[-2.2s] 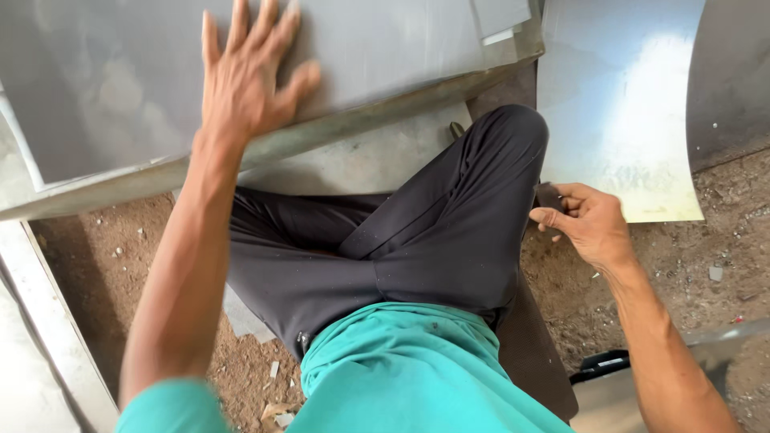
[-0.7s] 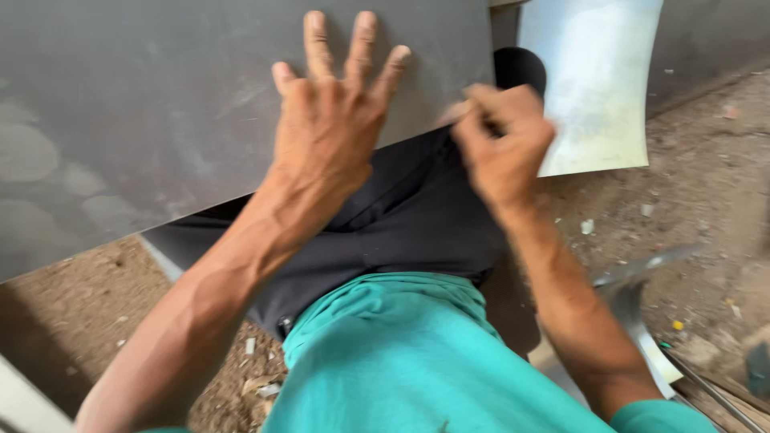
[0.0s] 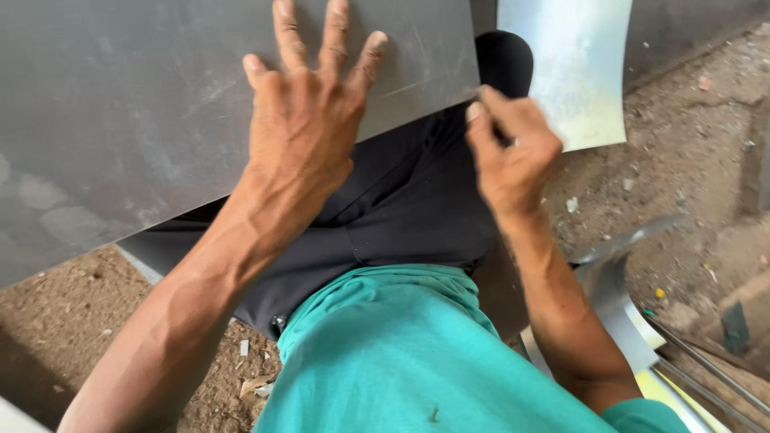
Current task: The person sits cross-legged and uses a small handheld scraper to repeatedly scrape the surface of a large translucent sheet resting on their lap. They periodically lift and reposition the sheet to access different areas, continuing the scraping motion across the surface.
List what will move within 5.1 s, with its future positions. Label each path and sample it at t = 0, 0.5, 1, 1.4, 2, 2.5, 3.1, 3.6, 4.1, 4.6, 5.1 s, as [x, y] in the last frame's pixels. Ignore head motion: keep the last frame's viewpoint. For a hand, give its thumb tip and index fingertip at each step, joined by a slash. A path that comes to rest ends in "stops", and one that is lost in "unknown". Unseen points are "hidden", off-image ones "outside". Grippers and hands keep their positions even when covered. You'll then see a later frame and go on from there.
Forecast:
small dark metal scraper: [491, 115] [440, 76] outside [503, 128] [331, 20] [354, 146] [340, 126] [454, 94] [464, 109] [344, 172] [410, 150]
large grey metal sheet: [217, 78] [144, 61] [101, 44] [190, 62] [124, 86] [126, 100] [192, 79] [199, 87] [132, 92] [72, 88] [30, 107]
left hand: [320, 123]/[376, 41] [266, 146]/[315, 64] [264, 124]/[315, 61] [156, 211]/[245, 139] [215, 169]/[252, 104] [225, 161]/[253, 87] [274, 142]/[309, 59] [278, 142]/[312, 59] [225, 156]/[278, 83] [236, 171]/[257, 105] [71, 245]/[154, 153]
right hand: [458, 112]/[466, 90] [438, 65]/[431, 47] [399, 27]/outside [501, 113]/[487, 100] [340, 22]/[334, 15] [371, 134]/[365, 130] [355, 118]/[363, 115] [456, 96]/[455, 69] [435, 88]/[439, 77] [344, 105]/[323, 103] [428, 158]/[420, 152]

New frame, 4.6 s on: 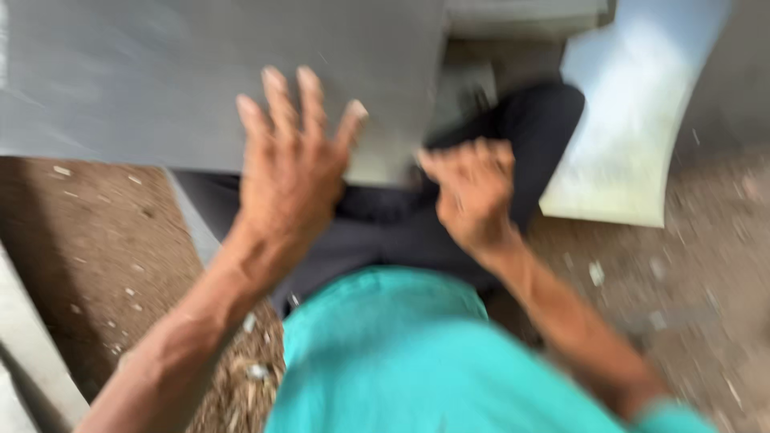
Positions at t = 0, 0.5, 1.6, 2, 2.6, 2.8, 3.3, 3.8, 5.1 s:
small dark metal scraper: [416, 172] [468, 175] [496, 136] [506, 121] [429, 147] [568, 142] [517, 167] [406, 179] [517, 170]
large grey metal sheet: [217, 54] [184, 60] [229, 76] [283, 97] [291, 97] [284, 96] [276, 93] [277, 94] [257, 41]
left hand: [315, 154]/[350, 103] [169, 179]/[259, 121] [308, 148]/[365, 88] [369, 165]/[416, 82] [374, 156]/[416, 83] [366, 155]/[418, 84] [367, 151]/[415, 79] [363, 145]/[407, 80] [166, 164]/[269, 137]
right hand: [433, 115]/[416, 109] [482, 185]/[476, 179] unknown

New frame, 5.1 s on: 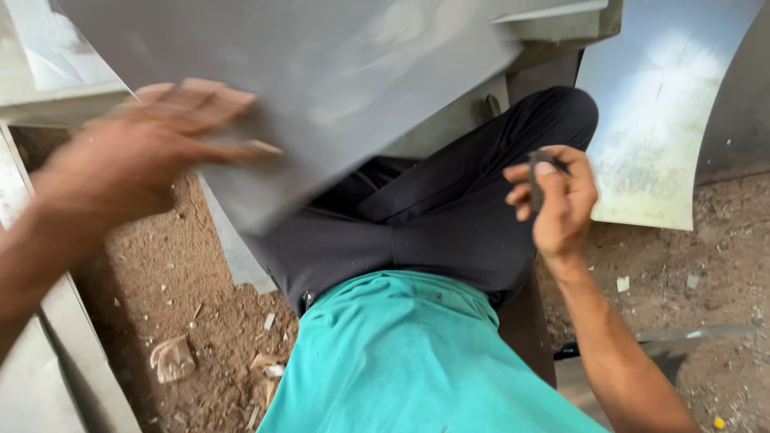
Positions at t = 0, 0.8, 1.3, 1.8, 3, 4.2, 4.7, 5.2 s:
small dark metal scraper: [539, 178] hidden hidden [426, 131] [442, 87] [730, 290] [611, 273] [564, 150]
large grey metal sheet: [289, 60] [251, 85] [272, 81] [306, 99] [234, 105] [554, 108] [664, 124] [645, 124]
large grey metal sheet: hidden hidden hidden hidden hidden outside outside [307, 10]
left hand: [206, 171]/[298, 147] [294, 165]/[344, 112] [331, 146]/[375, 91] [365, 144]/[411, 78] [271, 170]/[333, 126] [501, 205]/[491, 170] [661, 197]/[670, 174] unknown
right hand: [538, 171]/[530, 163] [406, 78]/[398, 79] [430, 222]/[421, 220] [441, 124]/[450, 120] [448, 95]/[445, 81] [710, 260]/[715, 258] [603, 257]/[603, 246] [559, 157]/[553, 138]

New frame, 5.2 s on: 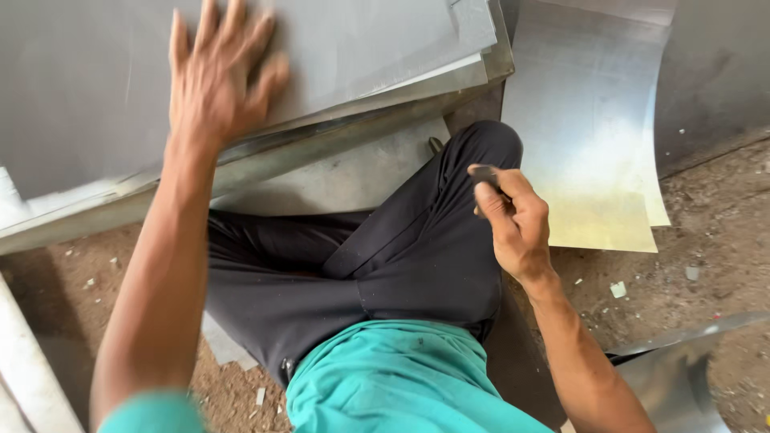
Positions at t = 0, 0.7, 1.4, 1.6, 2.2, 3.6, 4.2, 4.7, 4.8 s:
small dark metal scraper: [486, 180] [475, 169] [464, 158] [439, 186] [482, 179] hidden [452, 144] [317, 146] [334, 222]
large grey metal sheet: [218, 113] [218, 163] [274, 178] [261, 180] [275, 178] [213, 171] [246, 161] [211, 184] [210, 176]
right hand: [482, 188]/[474, 172] [392, 146]/[378, 147] [466, 170]/[469, 157] [423, 177]/[418, 168] [463, 183]/[469, 168] unknown

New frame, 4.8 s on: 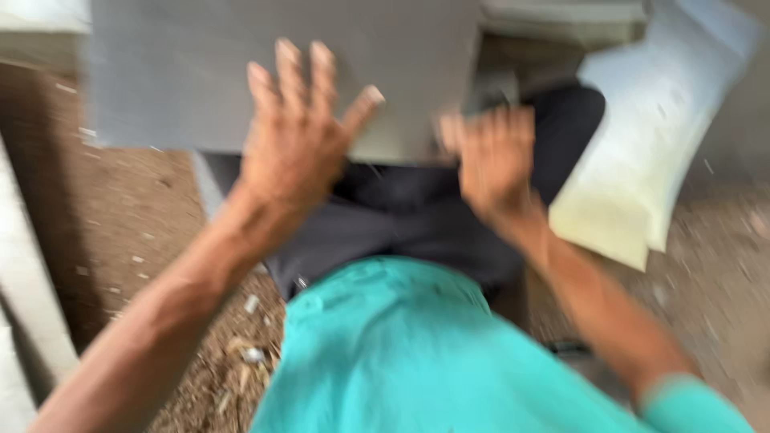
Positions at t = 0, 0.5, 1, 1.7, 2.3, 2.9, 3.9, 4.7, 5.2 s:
small dark metal scraper: [443, 138] [444, 130] [445, 124] [484, 138] [473, 45] [428, 156] [563, 85] [493, 46] [548, 128]
large grey metal sheet: [277, 48] [327, 53] [333, 55] [327, 65] [255, 56] [237, 33] hidden [290, 38] [343, 71]
left hand: [333, 128]/[374, 84] [370, 115]/[425, 64] [382, 126]/[438, 69] [385, 123]/[433, 72] [341, 124]/[381, 83] [341, 126]/[379, 75] unknown
right hand: [457, 71]/[439, 53] [463, 178]/[456, 186] [464, 117]/[472, 116] [478, 128]/[483, 125] [466, 41]/[469, 32] [458, 102]/[436, 91] [552, 85]/[564, 62] [506, 52]/[504, 55] [547, 129]/[555, 117]

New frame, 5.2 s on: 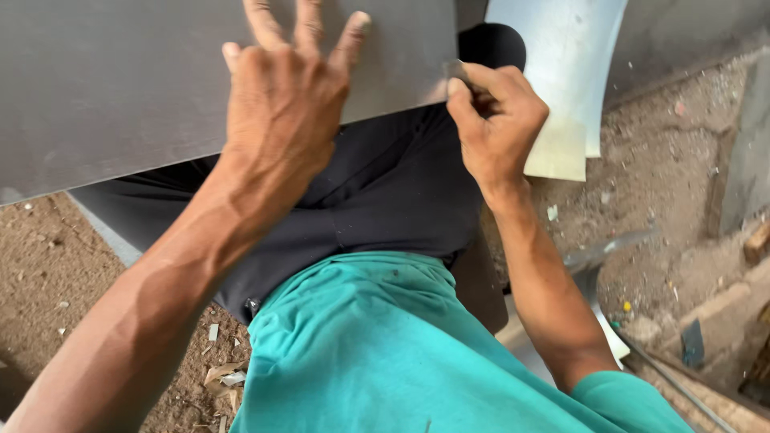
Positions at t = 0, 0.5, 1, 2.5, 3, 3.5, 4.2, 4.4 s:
small dark metal scraper: [460, 76] [538, 93] [356, 134] [486, 101] outside [321, 62] [331, 125] [474, 94]
large grey metal sheet: [205, 60] [159, 58] [150, 68] outside [103, 65] [103, 52] [184, 65] [182, 75]
left hand: [307, 113]/[361, 17] [302, 99]/[362, 15] [301, 105]/[344, 17] [211, 155]/[233, 56] [202, 151]/[250, 91] [215, 153]/[257, 88] [280, 127]/[316, 57] [276, 126]/[317, 59]
right hand: [459, 78]/[464, 61] [522, 82]/[519, 73] [362, 131]/[371, 116] [487, 83]/[471, 59] outside [334, 129]/[327, 134] [340, 111]/[350, 104] [467, 89]/[462, 78]

